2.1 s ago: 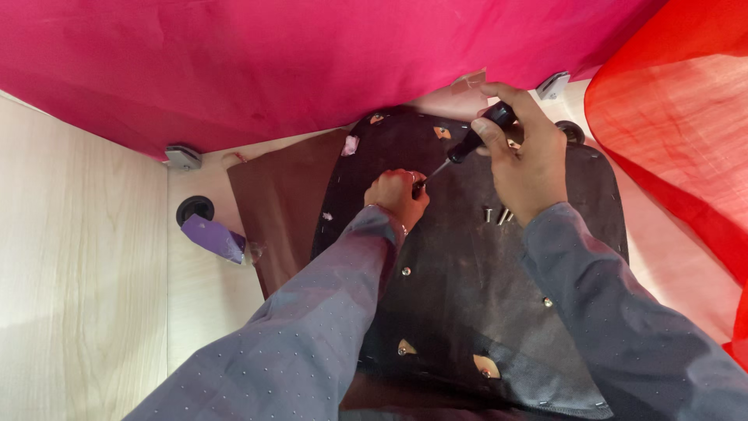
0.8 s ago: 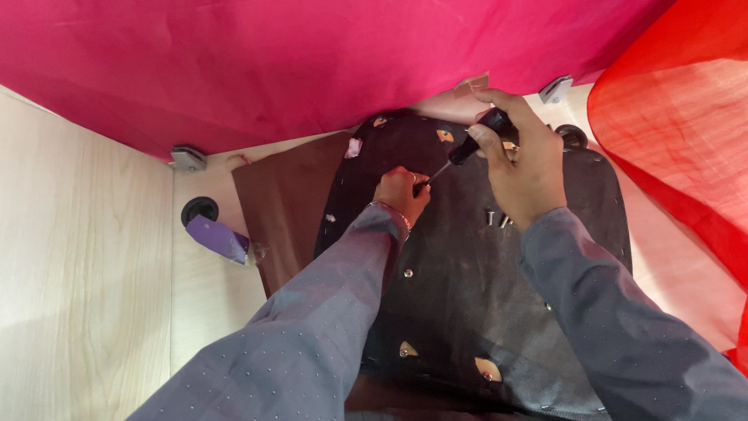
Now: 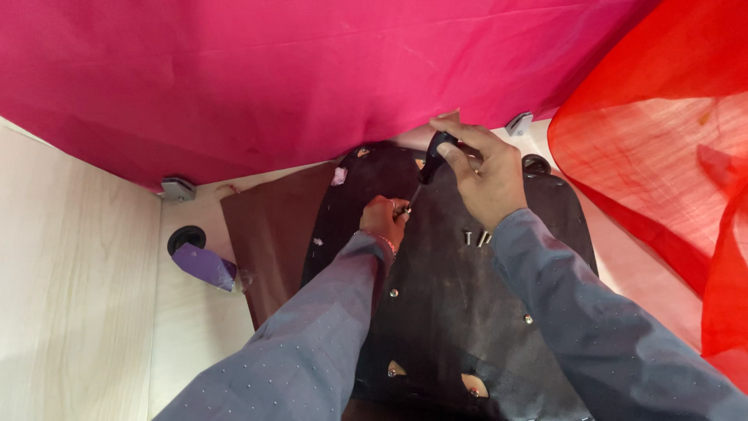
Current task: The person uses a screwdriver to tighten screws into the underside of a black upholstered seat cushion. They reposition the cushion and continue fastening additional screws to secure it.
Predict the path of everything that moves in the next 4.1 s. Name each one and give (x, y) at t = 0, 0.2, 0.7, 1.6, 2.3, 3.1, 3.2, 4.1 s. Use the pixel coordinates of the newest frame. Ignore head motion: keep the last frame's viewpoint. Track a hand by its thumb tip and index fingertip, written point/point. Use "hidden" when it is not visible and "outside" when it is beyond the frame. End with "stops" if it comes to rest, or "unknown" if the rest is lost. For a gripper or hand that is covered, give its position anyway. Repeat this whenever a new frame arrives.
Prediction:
left hand: (407, 215)/(407, 204) (410, 229)/(406, 201) (424, 242)/(400, 196) (423, 246)/(401, 199) (422, 247)/(402, 199) (430, 267)/(396, 196) stops
right hand: (443, 149)/(435, 122) (432, 149)/(435, 122) (440, 145)/(435, 116) (418, 139)/(423, 116) (425, 146)/(426, 120) (432, 142)/(427, 111) (429, 142)/(426, 115) (420, 139)/(422, 112)

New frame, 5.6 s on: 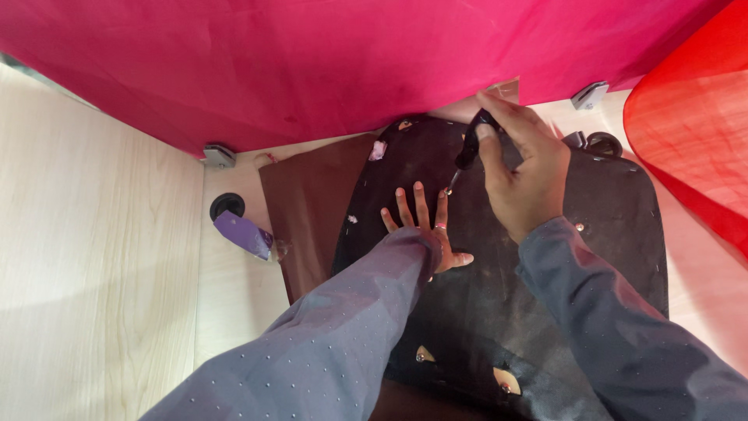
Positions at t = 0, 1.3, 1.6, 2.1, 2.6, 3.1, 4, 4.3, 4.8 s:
black-handled screwdriver: (469, 150) (468, 156) (461, 155) (469, 147) (468, 145) (466, 137) (452, 134) (447, 133) (456, 133)
small silver screw: (449, 192) (449, 196) (447, 195) (446, 194) (448, 193) (447, 189) (434, 184) (430, 184) (439, 181)
right hand: (483, 133)/(485, 98) (473, 125)/(478, 103) (461, 123)/(460, 106) (474, 118)/(477, 88) (474, 115)/(476, 86) (474, 107)/(473, 78) (458, 108)/(459, 81) (455, 105)/(454, 76) (456, 102)/(457, 76)

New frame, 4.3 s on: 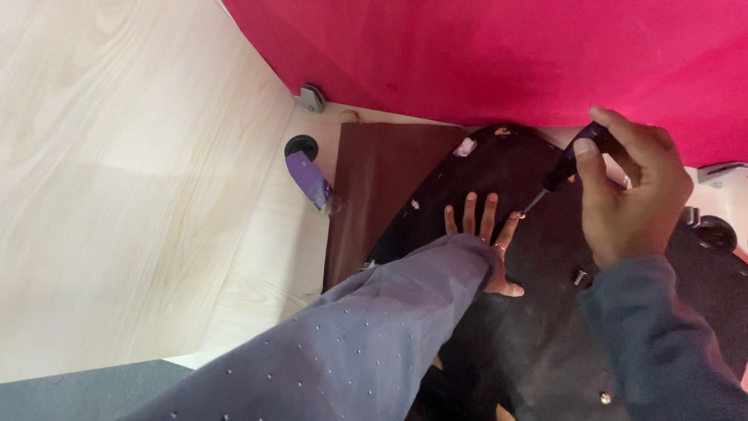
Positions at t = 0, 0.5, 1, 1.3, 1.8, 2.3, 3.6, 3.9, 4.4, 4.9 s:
black-handled screwdriver: (563, 170) (569, 173) (583, 177) (575, 178) (574, 177) (577, 174) (583, 180) (577, 177) (574, 179) (580, 179)
left hand: (521, 293)/(515, 213) (526, 292)/(510, 214) (515, 317)/(511, 217) stops
right hand: (585, 144)/(598, 114) (583, 141)/(595, 115) (609, 153)/(613, 116) (582, 157)/(605, 128) (591, 152)/(598, 124) (590, 153)/(595, 126) (601, 159)/(617, 131) (595, 155)/(608, 123) (590, 159)/(597, 133) (597, 158)/(612, 130)

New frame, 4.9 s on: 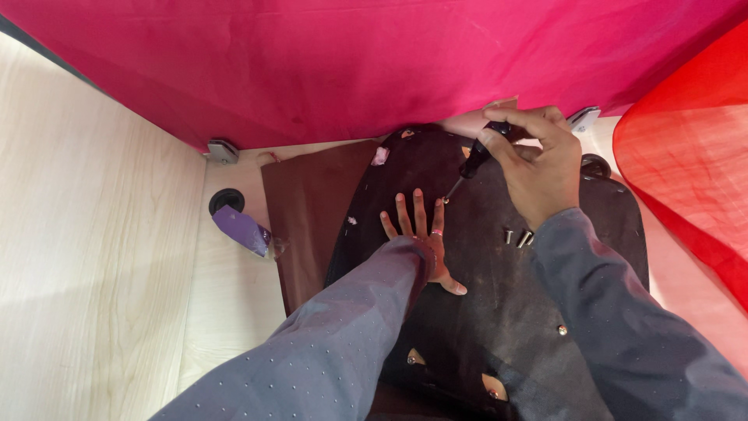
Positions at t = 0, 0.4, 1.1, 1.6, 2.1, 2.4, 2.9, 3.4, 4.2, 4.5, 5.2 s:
right hand: (483, 138)/(487, 110) (485, 132)/(479, 117) (483, 138)/(485, 117) (474, 135)/(476, 118) (478, 142)/(471, 116) (482, 137)/(482, 113) (489, 141)/(482, 116) (484, 151)/(479, 123) (486, 151)/(488, 120) (485, 151)/(487, 116) (485, 146)/(485, 112)

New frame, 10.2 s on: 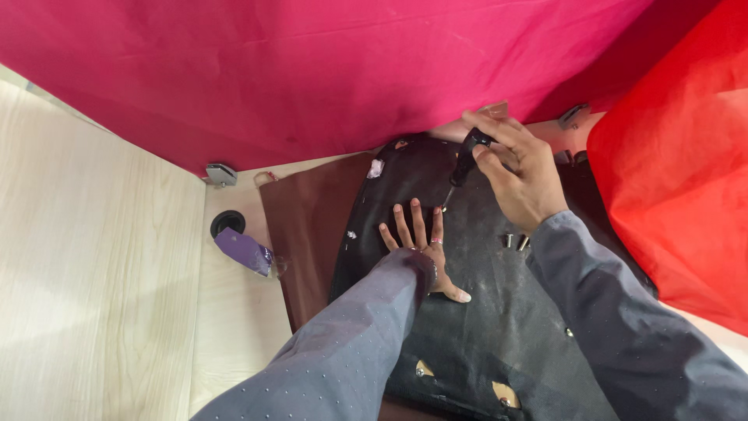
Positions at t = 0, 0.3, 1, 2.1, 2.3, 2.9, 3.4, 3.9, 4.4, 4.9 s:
black-handled screwdriver: (463, 167) (461, 168) (462, 170) (459, 175) (453, 180) (448, 192) (441, 194) (444, 183) (444, 177) (446, 175)
black seat cushion: (491, 284) (491, 284) (491, 284) (495, 283) (493, 289) (494, 300) stops
small silver screw: (444, 209) (443, 211) (443, 210) (442, 216) (438, 221) (434, 232) (429, 231) hidden hidden hidden
left hand: (467, 300)/(435, 206) (468, 300)/(435, 208) (470, 298)/(434, 205) (386, 263)/(349, 260) (383, 272)/(357, 274) (381, 290)/(331, 286) (460, 230)/(435, 189) (447, 194)/(442, 182) (454, 193)/(441, 182) (454, 192)/(441, 177)
right hand: (473, 149)/(462, 114) (467, 149)/(462, 120) (465, 148)/(465, 119) (470, 161)/(460, 128) (463, 168)/(453, 133) (447, 183)/(444, 148) (437, 187)/(442, 161) (456, 172)/(449, 142) (453, 169)/(449, 140) (457, 160)/(457, 142)

